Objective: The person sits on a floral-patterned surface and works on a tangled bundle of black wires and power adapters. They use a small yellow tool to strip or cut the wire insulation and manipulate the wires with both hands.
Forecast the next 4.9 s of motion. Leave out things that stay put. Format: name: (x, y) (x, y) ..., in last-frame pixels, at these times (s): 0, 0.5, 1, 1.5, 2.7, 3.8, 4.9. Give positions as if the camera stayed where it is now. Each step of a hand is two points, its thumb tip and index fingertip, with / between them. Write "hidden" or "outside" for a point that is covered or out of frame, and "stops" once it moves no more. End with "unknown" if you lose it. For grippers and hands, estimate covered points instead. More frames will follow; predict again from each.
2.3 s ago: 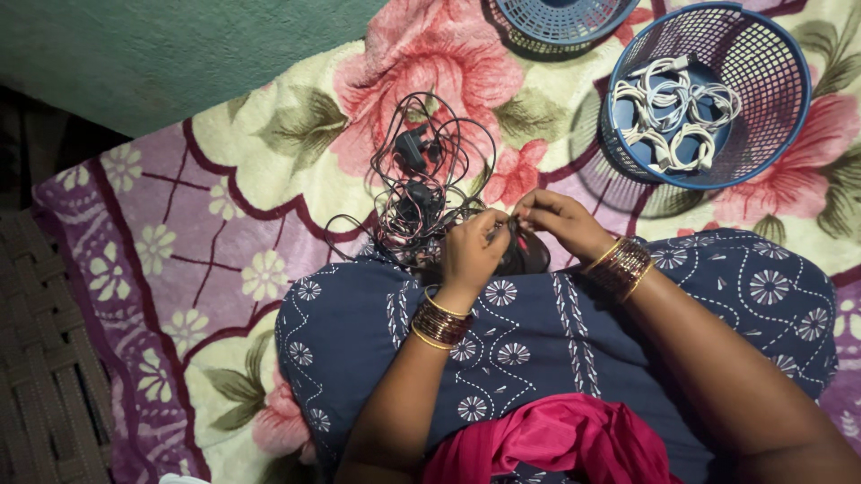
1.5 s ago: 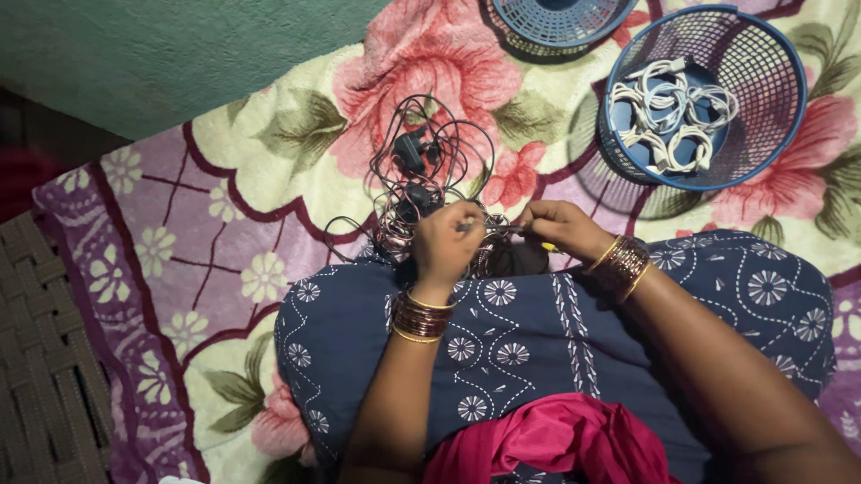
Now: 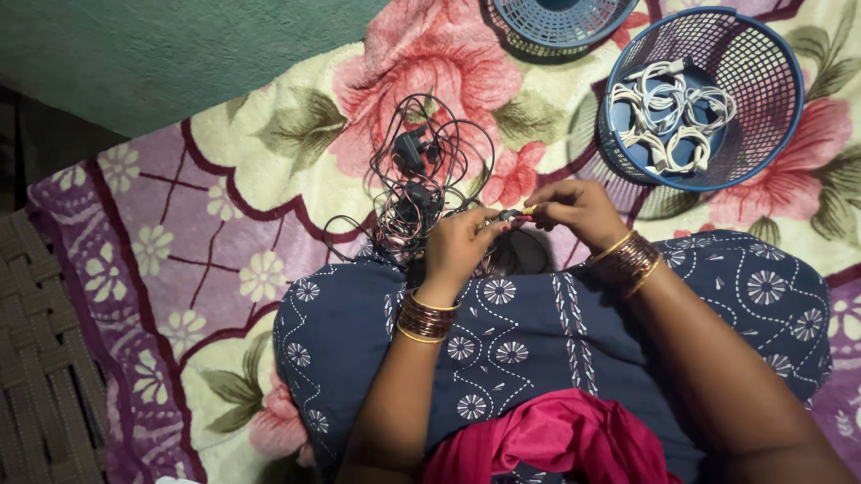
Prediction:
black AV cable with red and yellow plugs: (511, 218) (505, 230) (495, 224) (491, 226) (505, 226) (509, 235) (519, 237)
left hand: (507, 223)/(496, 214) (502, 225)/(499, 224) (482, 216)/(484, 215) (473, 208)/(472, 206) (510, 232)/(501, 229) (519, 244)/(508, 222) (525, 242)/(516, 226)
right hand: (540, 208)/(531, 204) (517, 234)/(512, 222) (509, 230)/(501, 232) (502, 245)/(494, 219) (510, 227)/(517, 223) (521, 240)/(528, 237) (530, 233)/(528, 251)

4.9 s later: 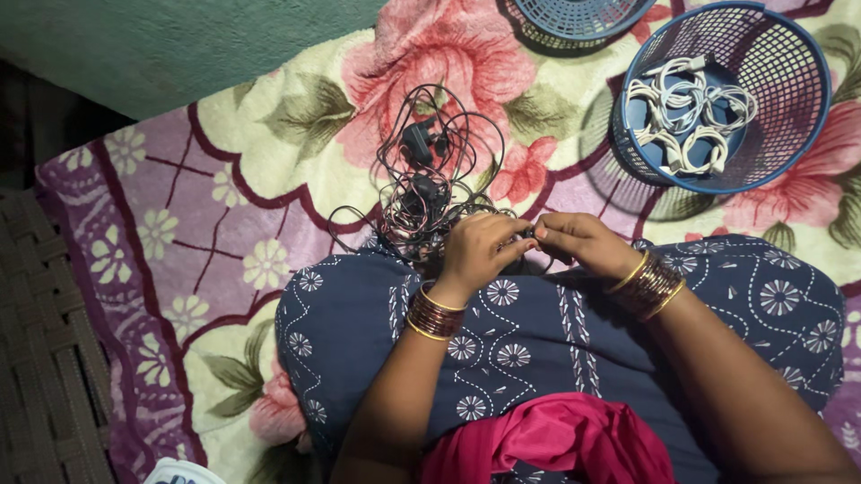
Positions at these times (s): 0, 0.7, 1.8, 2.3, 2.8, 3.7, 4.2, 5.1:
black AV cable with red and yellow plugs: (529, 237) (521, 240) (532, 243) (507, 217) (502, 230) (525, 219) (525, 242) (522, 238)
left hand: (535, 242)/(526, 225) (529, 244)/(507, 246) (520, 238)/(513, 239) (502, 212)/(512, 204) (492, 224)/(505, 239) (491, 228)/(501, 227) (502, 251)/(508, 271) (450, 230)/(457, 252)
right hand: (539, 232)/(537, 251) (539, 254)/(534, 240) (542, 229)/(534, 249) (513, 239)/(509, 226) (515, 234)/(511, 218) (554, 218)/(558, 210) (534, 233)/(523, 222) (562, 247)/(558, 240)

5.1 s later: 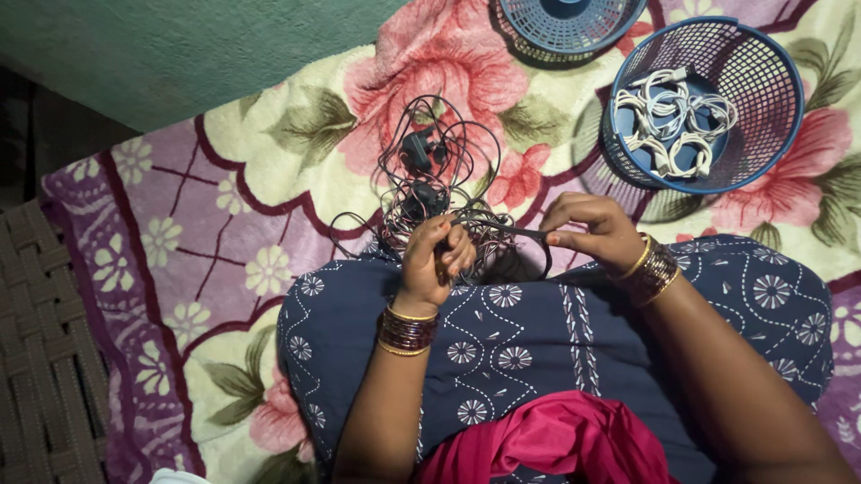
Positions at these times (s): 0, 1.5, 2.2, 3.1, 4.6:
black AV cable with red and yellow plugs: (511, 231) (505, 139) (508, 175) (526, 244) (525, 236)
left hand: (443, 222)/(449, 244) (402, 194)/(416, 202) (403, 207)/(403, 231) (511, 241)/(518, 264) (509, 244)/(521, 257)
right hand: (550, 241)/(546, 234) (577, 173)/(559, 180) (584, 176)/(574, 188) (542, 246)/(542, 246) (534, 236)/(533, 222)

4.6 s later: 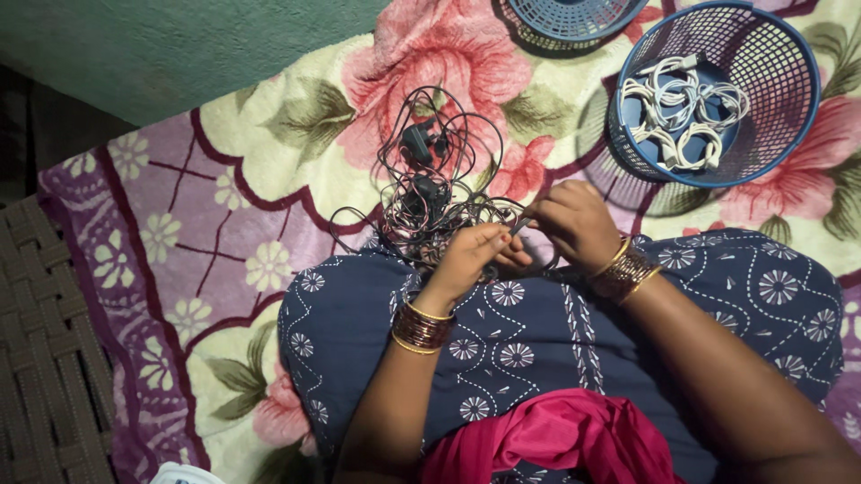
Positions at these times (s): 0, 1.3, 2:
black AV cable with red and yellow plugs: (522, 226) (547, 227) (484, 228)
left hand: (505, 234)/(518, 247) (533, 255)/(550, 262) (425, 199)/(444, 179)
right hand: (531, 225)/(530, 211) (575, 179)/(565, 171) (514, 249)/(508, 238)

